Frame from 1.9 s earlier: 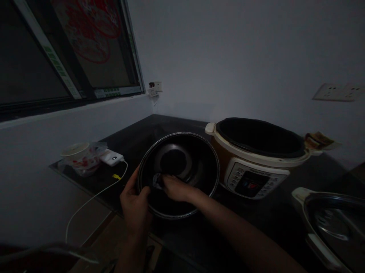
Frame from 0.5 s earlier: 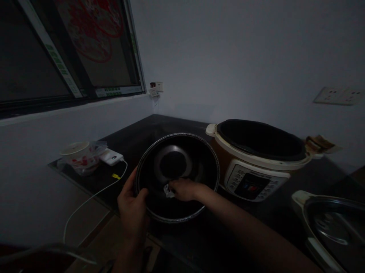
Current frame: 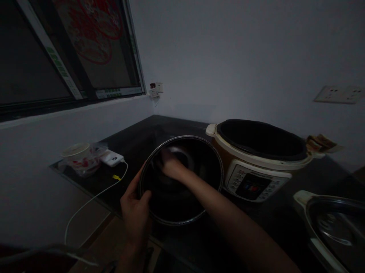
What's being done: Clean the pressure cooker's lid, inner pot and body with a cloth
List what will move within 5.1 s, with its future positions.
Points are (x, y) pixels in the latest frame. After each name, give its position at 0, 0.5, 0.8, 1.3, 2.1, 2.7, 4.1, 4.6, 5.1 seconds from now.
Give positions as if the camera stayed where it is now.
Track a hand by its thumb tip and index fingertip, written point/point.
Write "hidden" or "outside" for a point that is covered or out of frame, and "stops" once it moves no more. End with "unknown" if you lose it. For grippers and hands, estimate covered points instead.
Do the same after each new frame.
black and white cloth: (161, 157) (187, 159) (169, 187) (174, 187) (168, 177) (171, 153) (173, 163) (165, 188) (183, 175)
right hand: (159, 161)/(154, 154) (187, 165)/(186, 157) (170, 194)/(169, 186) (177, 194)/(175, 185) (170, 183)/(168, 174) (172, 154)/(173, 150) (181, 168)/(173, 161) (172, 196)/(166, 185) (186, 178)/(183, 173)

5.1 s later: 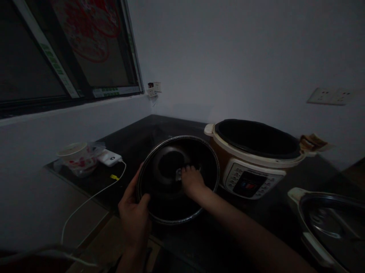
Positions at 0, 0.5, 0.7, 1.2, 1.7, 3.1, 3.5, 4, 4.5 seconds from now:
gold inner pot with black interior: (179, 180) (180, 180) (178, 180) (180, 181) (185, 184) (193, 189) (191, 189) (189, 185) (189, 184)
black and white cloth: (181, 174) (155, 162) (155, 190) (191, 157) (182, 155) (190, 212) (183, 216) (189, 213) (204, 199)
left hand: (151, 191)/(140, 169) (151, 191)/(141, 169) (149, 190)/(141, 169) (152, 189)/(143, 168) (155, 191)/(150, 169) (159, 197)/(158, 180) (160, 201)/(160, 188) (165, 204)/(149, 190) (174, 240)/(184, 230)
right hand: (185, 177)/(181, 172) (158, 169)/(152, 163) (157, 193)/(153, 191) (190, 167)/(185, 163) (182, 160)/(174, 153) (199, 225)/(188, 208) (194, 224)/(184, 210) (207, 224)/(192, 207) (212, 211)/(209, 197)

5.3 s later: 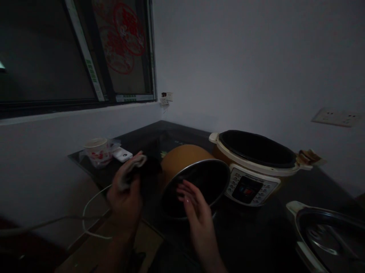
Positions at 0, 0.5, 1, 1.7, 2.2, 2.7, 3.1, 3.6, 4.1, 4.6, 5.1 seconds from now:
gold inner pot with black interior: (193, 181) (189, 183) (183, 188) (188, 188) (186, 185) (187, 191) stops
black and white cloth: (139, 167) (163, 186) (182, 179) (189, 170) (187, 196) (196, 157) (197, 159) (195, 156) (191, 149) (194, 158) (189, 187)
left hand: (139, 172)/(140, 159) (160, 201)/(165, 184) (183, 198)/(197, 174) (188, 185)/(203, 166) (189, 214)/(204, 193) (201, 164)/(204, 150) (206, 173)/(205, 151) (194, 165)/(203, 148) (191, 153)/(187, 158) (198, 163)/(206, 152) (196, 204)/(209, 177)
right hand: (188, 196)/(184, 183) (181, 174)/(176, 170) (199, 202)/(189, 182) (203, 199)/(195, 190) (209, 195)/(196, 188) (209, 203)/(197, 194) (204, 203)/(194, 196) (205, 203)/(193, 196) (205, 206)/(193, 200) (202, 187)/(198, 178) (205, 186)/(196, 176)

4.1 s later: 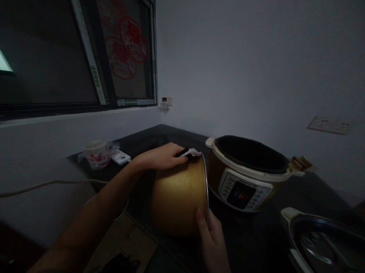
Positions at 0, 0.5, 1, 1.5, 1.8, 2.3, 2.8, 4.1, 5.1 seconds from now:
black and white cloth: (186, 153) (189, 162) (182, 190) (190, 159) (188, 153) (190, 166) (178, 228) (192, 153) (192, 160)
left hand: (186, 157)/(182, 162) (192, 167)/(201, 156) (189, 207)/(201, 180) (194, 164)/(201, 157) (191, 157)/(191, 165) (194, 176)/(204, 161) (181, 247)/(195, 220) (196, 154)/(193, 157) (192, 165)/(200, 155)
right hand: (197, 209)/(187, 203) (195, 190)/(192, 181) (197, 189)/(190, 179) (196, 201)/(189, 190) (199, 218)/(195, 205) (197, 208)/(192, 197) unknown

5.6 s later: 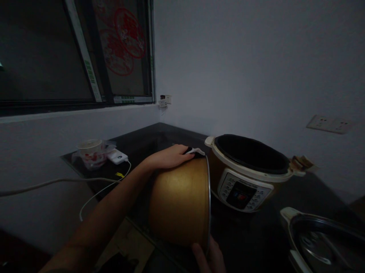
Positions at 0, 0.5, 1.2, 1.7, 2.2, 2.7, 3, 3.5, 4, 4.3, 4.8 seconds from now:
black and white cloth: (192, 152) (189, 177) (189, 179) (193, 144) (189, 186) (183, 156) (178, 146) (187, 172) (192, 152) (190, 147) (192, 162)
left hand: (195, 155)/(196, 159) (191, 195)/(207, 171) (186, 189)/(204, 169) (193, 146)/(196, 145) (190, 203)/(209, 179) (179, 158)/(185, 152) (175, 147)/(177, 153) (197, 189)/(208, 166) (195, 154)/(195, 157) (194, 148)/(189, 154) (197, 171)/(204, 156)

